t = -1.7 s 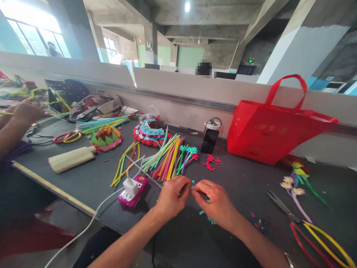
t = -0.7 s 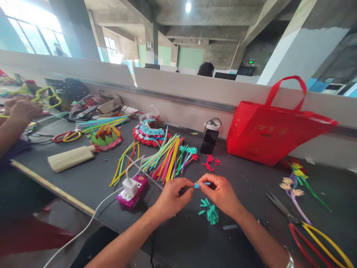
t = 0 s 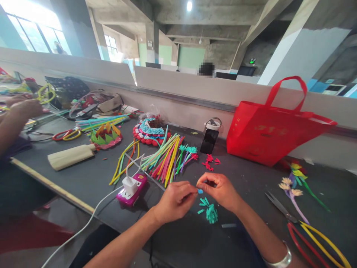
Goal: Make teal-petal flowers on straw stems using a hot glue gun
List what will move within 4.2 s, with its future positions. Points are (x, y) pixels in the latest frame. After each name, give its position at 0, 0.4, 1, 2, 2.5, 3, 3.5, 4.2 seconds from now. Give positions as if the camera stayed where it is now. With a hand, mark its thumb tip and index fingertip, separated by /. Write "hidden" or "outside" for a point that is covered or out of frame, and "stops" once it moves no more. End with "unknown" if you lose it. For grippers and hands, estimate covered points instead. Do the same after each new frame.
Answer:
light blue straw: (200, 191) (191, 181) (198, 191) (192, 189) (172, 208) (198, 193) (183, 196) (197, 181)
left hand: (194, 196)/(198, 200) (188, 184)/(191, 188) (195, 194)/(196, 199) (189, 191)/(193, 194) (193, 196)/(190, 196) (191, 193)/(196, 192) (190, 189)/(189, 192) (191, 189)/(197, 186)
right hand: (196, 185)/(199, 190) (192, 189)/(195, 197) (195, 187)/(200, 192) (194, 187)/(195, 192) (194, 192)/(198, 200) (195, 187)/(197, 194) (194, 190)/(196, 196) (197, 188)/(197, 193)

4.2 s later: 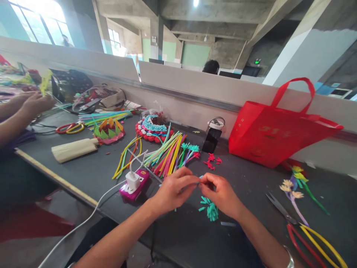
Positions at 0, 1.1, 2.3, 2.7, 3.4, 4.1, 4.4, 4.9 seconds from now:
light blue straw: (200, 179) (194, 182) (187, 222) (208, 190) (207, 199) (210, 200) (208, 197) (209, 191)
left hand: (194, 186)/(200, 183) (195, 187)/(195, 186) (205, 201)/(200, 200) (205, 194)/(208, 190) (207, 202)/(204, 206) (208, 202)/(210, 202) (211, 201)/(206, 206) (208, 194)/(205, 193)
right hand: (199, 185)/(200, 190) (200, 184)/(202, 188) (211, 204)/(210, 211) (214, 195)/(214, 201) (212, 203)/(211, 209) (213, 199)/(215, 205) (211, 202)/(215, 209) (215, 195)/(216, 201)

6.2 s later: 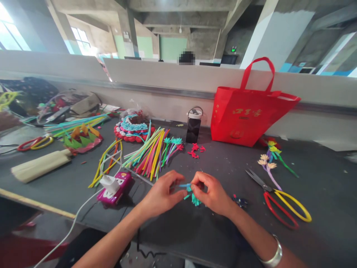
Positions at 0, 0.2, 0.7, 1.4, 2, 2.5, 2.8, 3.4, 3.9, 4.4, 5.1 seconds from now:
light blue straw: (185, 186) (188, 188) (187, 187) (189, 184) (188, 187) (165, 205) (186, 186) stops
left hand: (187, 192)/(186, 185) (185, 192)/(189, 187) (186, 192)/(184, 196) (183, 188)/(189, 183) (186, 188)/(189, 190) (189, 191)/(185, 194) (185, 188)/(184, 192) (184, 190)/(186, 193) (187, 190)/(184, 192) stops
right hand: (193, 187)/(195, 192) (192, 187)/(195, 192) (191, 192)/(193, 199) (193, 185)/(195, 190) (192, 188)/(196, 193) (192, 188)/(192, 194) (188, 187)/(188, 190) (188, 187)/(192, 193) (190, 188)/(191, 192) (189, 185)/(190, 190) (189, 186)/(193, 193)

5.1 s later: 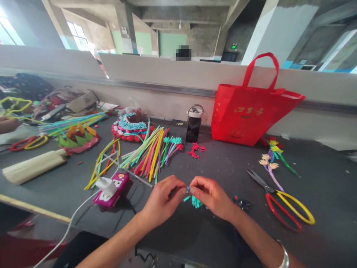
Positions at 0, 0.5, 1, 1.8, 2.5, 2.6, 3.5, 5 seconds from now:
light blue straw: (188, 189) (187, 186) (187, 186) (187, 186) (174, 199) (174, 200) (184, 195) (176, 194)
left hand: (185, 191)/(186, 193) (188, 188)/(186, 192) (188, 188)/(186, 190) (187, 186)/(185, 190) (187, 189)/(183, 194) (186, 189)/(183, 194) (185, 198)/(182, 204) (197, 179)/(196, 184)
right hand: (189, 189)/(193, 196) (192, 187)/(192, 194) (191, 186)/(193, 194) (191, 188)/(194, 197) (191, 193)/(192, 200) (191, 194)/(192, 201) (189, 198)/(188, 202) (199, 176)/(199, 181)

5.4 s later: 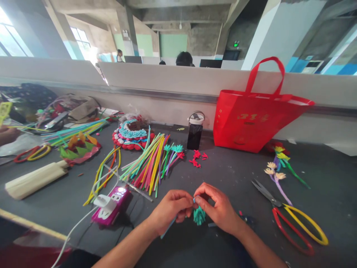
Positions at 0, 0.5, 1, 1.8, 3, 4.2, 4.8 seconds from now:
light blue straw: (174, 220) (172, 242) (173, 243) (183, 235) (190, 233) (182, 219) (169, 231)
yellow straw: hidden hidden hidden hidden (160, 165) (178, 187) (183, 195)
left hand: (196, 201)/(196, 209) (193, 213)/(196, 222) (194, 212)/(198, 219) (154, 160)/(154, 159) (166, 157)/(165, 156) (181, 192)/(178, 195) (183, 200)/(182, 201)
right hand: (197, 198)/(196, 202) (195, 207)/(196, 213) (197, 208)/(198, 212) (200, 200)/(202, 203) (198, 196)/(201, 199) (196, 194)/(197, 193) (199, 198)/(192, 189)

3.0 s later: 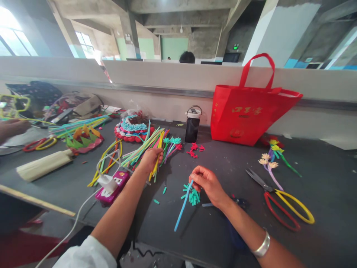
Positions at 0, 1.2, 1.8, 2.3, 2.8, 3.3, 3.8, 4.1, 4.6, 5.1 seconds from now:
light blue straw: (183, 205) (177, 196) (164, 204) (159, 210) hidden hidden hidden hidden hidden hidden
yellow straw: (158, 155) (173, 169) (178, 175) (179, 172) (181, 179) (184, 184) (180, 186) (177, 188) (172, 196) (172, 197)
left hand: (164, 147)/(163, 146) (176, 173)/(174, 176) (177, 178)/(177, 180) (175, 177)/(179, 177) (180, 180)/(183, 177) (183, 189)/(186, 191) stops
right hand: (191, 174)/(194, 179) (189, 174)/(191, 175) (193, 178)/(186, 169) (190, 178)/(186, 178) (187, 186)/(184, 189) (191, 182)/(186, 184) (184, 190)/(180, 188) (186, 187)/(184, 190) stops

